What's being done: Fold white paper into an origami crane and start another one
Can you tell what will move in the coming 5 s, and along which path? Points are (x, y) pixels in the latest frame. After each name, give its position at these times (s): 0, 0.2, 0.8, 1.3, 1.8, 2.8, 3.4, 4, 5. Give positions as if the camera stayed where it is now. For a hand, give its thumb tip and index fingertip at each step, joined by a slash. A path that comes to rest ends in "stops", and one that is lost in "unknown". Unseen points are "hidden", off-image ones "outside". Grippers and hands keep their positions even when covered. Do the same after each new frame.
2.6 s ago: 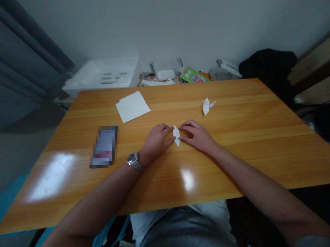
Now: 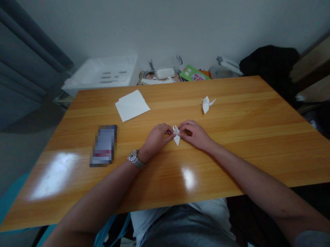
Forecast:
left hand: (175, 135)/(172, 134) (174, 136)/(173, 134) (176, 136)/(174, 136) (174, 140)/(176, 139) (173, 140)/(177, 134) (172, 141)/(178, 133) (178, 144)/(178, 132) (173, 139)/(176, 134) (175, 135)/(176, 132)

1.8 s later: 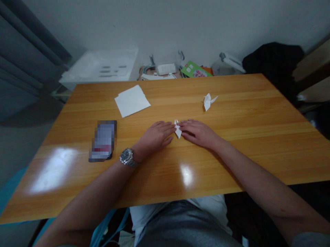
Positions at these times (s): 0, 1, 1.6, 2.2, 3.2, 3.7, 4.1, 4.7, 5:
left hand: (173, 137)/(178, 131) (172, 138)/(178, 130) (178, 141)/(178, 129) (173, 136)/(176, 131) (175, 132)/(176, 129) (175, 129)/(171, 127) (174, 127)/(170, 128) (175, 128)/(170, 129) (176, 130)/(172, 128)

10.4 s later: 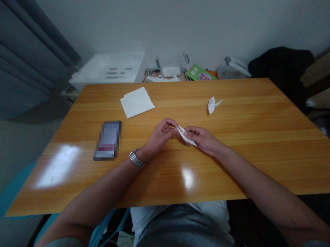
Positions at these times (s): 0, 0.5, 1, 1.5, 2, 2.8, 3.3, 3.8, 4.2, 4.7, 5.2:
left hand: (179, 130)/(176, 127) (179, 132)/(175, 129) (179, 133)/(179, 132) (181, 134)/(179, 132) (182, 135)/(179, 135) (182, 134)/(178, 133) (182, 134)/(179, 132) (183, 135)/(180, 133) (181, 133)/(178, 131) (182, 131)/(178, 132) (179, 128)/(175, 133)

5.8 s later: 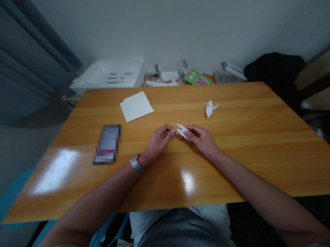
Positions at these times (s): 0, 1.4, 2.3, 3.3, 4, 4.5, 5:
left hand: (177, 131)/(175, 134) (174, 129)/(172, 131) (171, 127)/(173, 126) (178, 133)/(177, 138) (176, 131)/(174, 136) stops
right hand: (184, 132)/(182, 131) (184, 132)/(186, 135) (186, 131)/(187, 135) (184, 134)/(185, 138) (186, 133)/(189, 137) stops

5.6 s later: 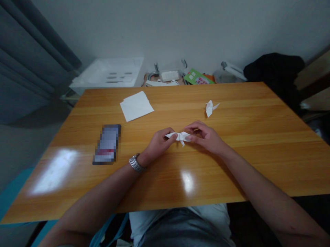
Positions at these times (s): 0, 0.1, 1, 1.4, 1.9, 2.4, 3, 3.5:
white paper origami crane: (181, 137) (181, 140) (198, 118) (199, 115) stops
left hand: (177, 134)/(175, 139) (179, 137)/(176, 142) (172, 129)/(172, 134) (173, 131)/(172, 136) (174, 131)/(172, 136) (173, 130)/(172, 136) (175, 132)/(174, 137) (158, 120)/(160, 117)
right hand: (187, 138)/(185, 130) (187, 142)/(184, 134) (204, 118)/(203, 118) (205, 115)/(205, 115) (206, 114)/(206, 114) (198, 123)/(201, 127) (185, 137)/(190, 140) (185, 138)/(191, 141)

